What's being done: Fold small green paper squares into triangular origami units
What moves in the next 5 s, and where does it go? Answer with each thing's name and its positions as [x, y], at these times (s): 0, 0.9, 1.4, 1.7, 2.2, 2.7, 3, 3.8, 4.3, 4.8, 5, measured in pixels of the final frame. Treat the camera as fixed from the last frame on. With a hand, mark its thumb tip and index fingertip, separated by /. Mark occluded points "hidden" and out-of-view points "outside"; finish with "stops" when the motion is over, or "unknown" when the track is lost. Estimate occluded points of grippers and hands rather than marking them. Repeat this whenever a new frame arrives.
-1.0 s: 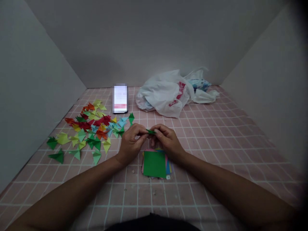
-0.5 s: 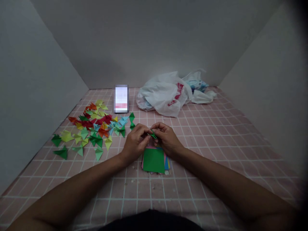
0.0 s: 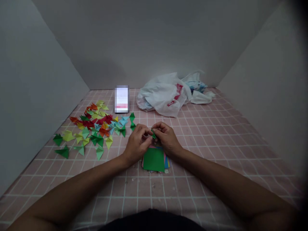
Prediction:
small folded green paper piece: [154, 136] [154, 135] [154, 134] [154, 134] [149, 130] [149, 129] [146, 128] [148, 132] stops
left hand: [150, 137]/[152, 136] [151, 136]/[151, 136] [152, 135]/[151, 133] [152, 136]/[151, 137] [147, 130]/[145, 130] [148, 130]/[145, 130] [146, 128]/[143, 129] [146, 126]/[147, 124] [148, 132]/[149, 134] stops
right hand: [151, 130]/[153, 129] [151, 130]/[154, 130] [152, 130]/[155, 129] [151, 130]/[154, 130] [149, 129]/[151, 130] [151, 129]/[150, 131] [151, 130]/[151, 131] [154, 131]/[151, 135] stops

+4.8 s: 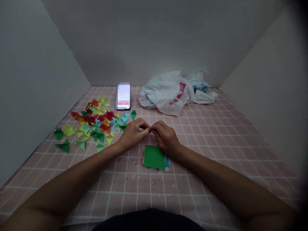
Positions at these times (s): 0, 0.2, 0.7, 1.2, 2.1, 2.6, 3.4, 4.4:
left hand: [149, 129]/[149, 131] [149, 129]/[150, 131] [148, 128]/[149, 130] [152, 133]/[151, 125] [152, 131]/[149, 124] [152, 130]/[149, 124] [151, 132]/[150, 126] [152, 130]/[149, 128]

